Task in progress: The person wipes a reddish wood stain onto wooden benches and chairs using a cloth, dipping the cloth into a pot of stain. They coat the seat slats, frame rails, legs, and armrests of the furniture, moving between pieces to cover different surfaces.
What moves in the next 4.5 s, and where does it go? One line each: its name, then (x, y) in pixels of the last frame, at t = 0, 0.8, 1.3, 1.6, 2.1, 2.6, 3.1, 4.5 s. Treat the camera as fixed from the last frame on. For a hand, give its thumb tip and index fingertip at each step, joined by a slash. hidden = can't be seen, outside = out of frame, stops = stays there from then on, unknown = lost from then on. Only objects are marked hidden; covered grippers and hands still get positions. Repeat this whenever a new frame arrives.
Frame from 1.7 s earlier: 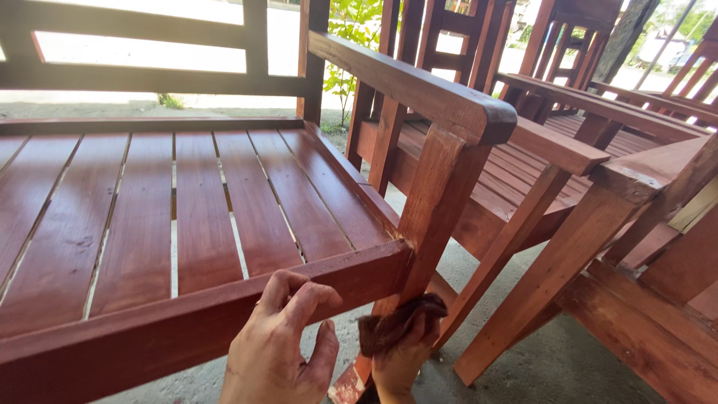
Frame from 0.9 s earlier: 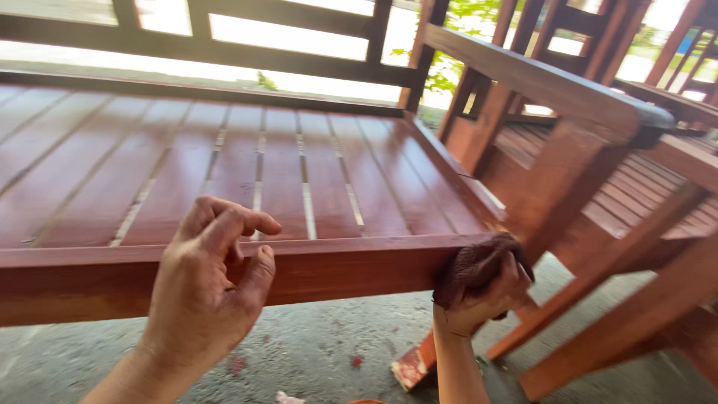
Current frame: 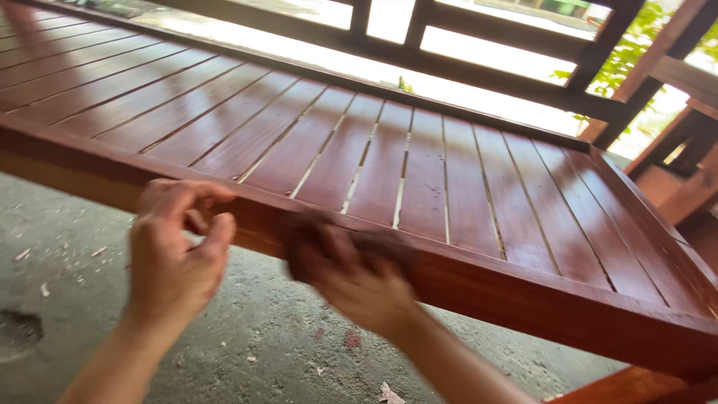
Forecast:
brown stain-soaked cloth: (342, 247) (267, 226) (314, 240) (572, 326) (442, 266) (149, 184) (395, 271) (570, 346)
left hand: (224, 215)/(228, 197) (161, 203)/(158, 181) (142, 187)/(140, 164) (212, 198)/(213, 178) (193, 215)/(188, 193) (78, 192)/(72, 184) (291, 200)/(298, 190) (361, 208)/(368, 198)
right hand: (322, 277)/(307, 263) (241, 236)/(245, 210) (294, 280)/(275, 263) (517, 329)/(490, 309) (406, 288)/(391, 263) (105, 212)/(82, 176) (353, 296)/(335, 274) (506, 355)/(513, 328)

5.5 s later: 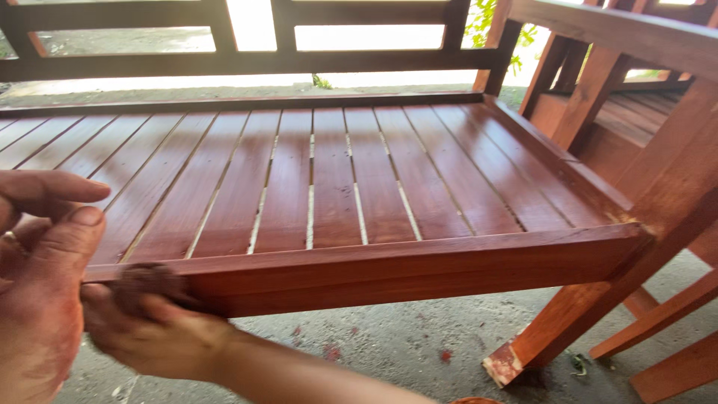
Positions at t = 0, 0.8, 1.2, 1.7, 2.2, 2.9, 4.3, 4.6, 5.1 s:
brown stain-soaked cloth: (146, 290) (590, 287) (641, 308) (586, 303) (592, 269) (519, 335) (508, 373) (626, 297) (587, 278)
left hand: (91, 223)/(90, 207) (397, 238)/(400, 230) (415, 250)/(418, 243) (408, 257)/(410, 249) (351, 260)/(354, 255) (487, 290)/(473, 303) (478, 322)/(467, 308) (443, 314)/(424, 303) (332, 283)/(314, 269)
right hand: (81, 335)/(56, 303) (590, 319)/(565, 292) (642, 361)/(634, 305) (587, 338)/(612, 268) (558, 286)/(596, 250) (533, 355)/(572, 294) (542, 337)/(496, 335) (646, 272)/(629, 283) (575, 263)/(603, 270)

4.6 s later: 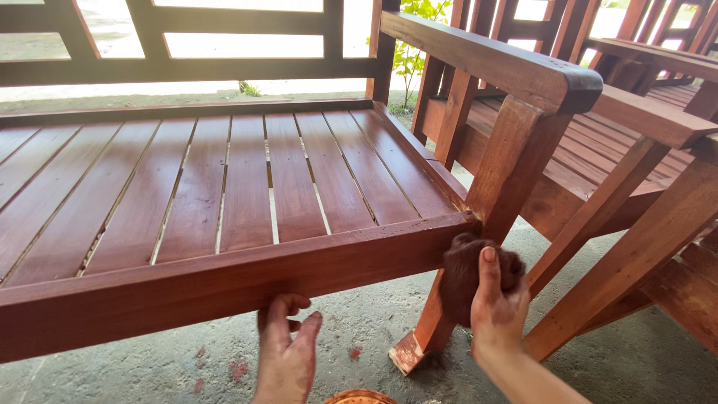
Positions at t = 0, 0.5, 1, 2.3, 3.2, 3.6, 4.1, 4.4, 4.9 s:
brown stain-soaked cloth: (473, 275) (439, 262) (47, 331) outside (252, 209) outside (257, 298) (303, 340) (126, 282)
orange plastic pot of stain: (359, 397) (359, 397) (359, 397) (359, 397) (359, 397) (359, 397) (359, 397) outside outside
left hand: (321, 311)/(307, 303) (194, 295)/(171, 283) outside outside outside outside (201, 378)/(192, 368) outside outside
right hand: (481, 252)/(479, 263) (427, 250)/(452, 254) (17, 262)/(123, 222) outside (238, 220)/(267, 212) outside (231, 309)/(235, 273) (289, 362)/(286, 323) (137, 328)/(101, 352)

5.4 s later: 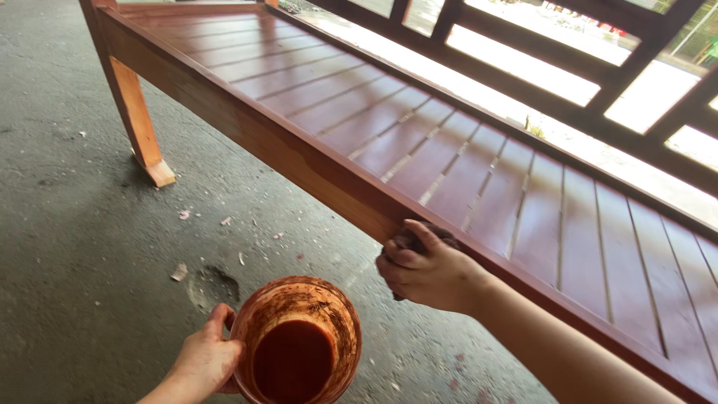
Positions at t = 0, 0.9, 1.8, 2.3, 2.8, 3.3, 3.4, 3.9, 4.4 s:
brown stain-soaked cloth: (417, 245) (290, 172) (325, 200) (522, 347) (371, 220) (226, 125) (203, 114) (119, 63) (47, 134)
orange plastic pot of stain: (296, 342) (178, 296) (113, 299) (116, 292) stops
left hand: (240, 343)/(239, 321) (131, 313)/(115, 304) (62, 298)/(20, 299) (236, 241)/(219, 204) (219, 253)/(208, 209) (141, 236)/(117, 194) (116, 245)/(89, 206) (16, 221)/outside (76, 267)/(66, 242)
right hand: (404, 281)/(394, 273) (285, 200)/(284, 193) (314, 236)/(303, 231) (494, 376)/(492, 363) (351, 252)/(353, 239) (239, 152)/(240, 153) (221, 142)/(221, 142) (102, 92)/(102, 88) (47, 143)/(19, 140)

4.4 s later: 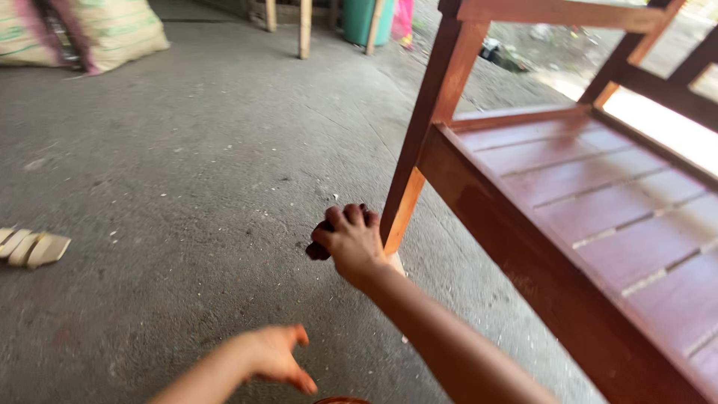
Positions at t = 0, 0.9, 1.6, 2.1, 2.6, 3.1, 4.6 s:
brown stain-soaked cloth: (332, 233) (406, 287) (370, 267) (397, 286) (414, 384) hidden (423, 357)
orange plastic pot of stain: (340, 401) (390, 390) (342, 342) (359, 354) stops
left hand: (309, 389)/(304, 335) (355, 349)/(360, 340) (325, 306)/(330, 297) (397, 281)/(391, 243) (431, 261)/(433, 272) (401, 316)/(411, 302) (381, 317)/(401, 307)
right hand: (329, 244)/(310, 235) (407, 313)/(383, 281) (392, 248)/(367, 237) (423, 273)/(393, 259) (411, 350)/(427, 358) outside/(389, 397) (429, 364)/(457, 337)

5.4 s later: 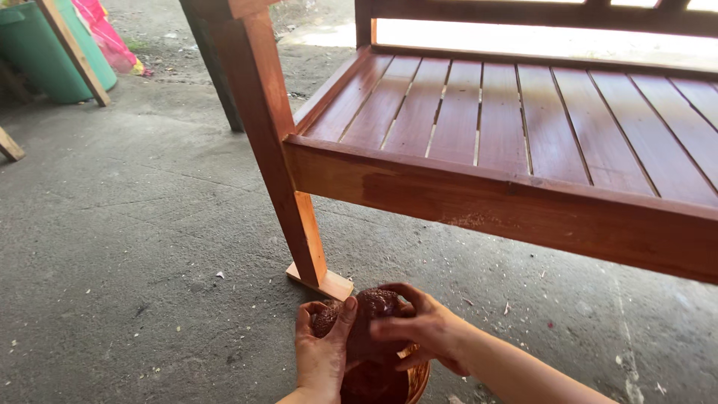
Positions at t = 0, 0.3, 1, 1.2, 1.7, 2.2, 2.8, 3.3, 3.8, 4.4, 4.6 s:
brown stain-soaked cloth: (361, 323) (361, 328) (366, 325) (366, 326) (364, 332) (361, 339) (368, 348) (365, 350) (376, 326) (370, 309) (381, 311)
left hand: (352, 298)/(333, 306) (339, 302)/(340, 297) (346, 288)/(353, 298) (348, 292)/(351, 297) (354, 292)/(358, 293) (362, 302)/(373, 307) (373, 307)/(390, 307) (383, 310)/(399, 308) (345, 299)/(362, 305) (321, 268)/(349, 278) (333, 269)/(345, 284)
right hand: (371, 321)/(379, 288) (371, 282)/(358, 302) (383, 280)/(361, 294) (379, 284)/(368, 305) (358, 299)/(372, 307) (365, 331)/(368, 325) (360, 360)/(373, 344) (366, 353)/(382, 343) (391, 290)/(384, 294) (404, 289)/(380, 294) (430, 265)/(367, 302)

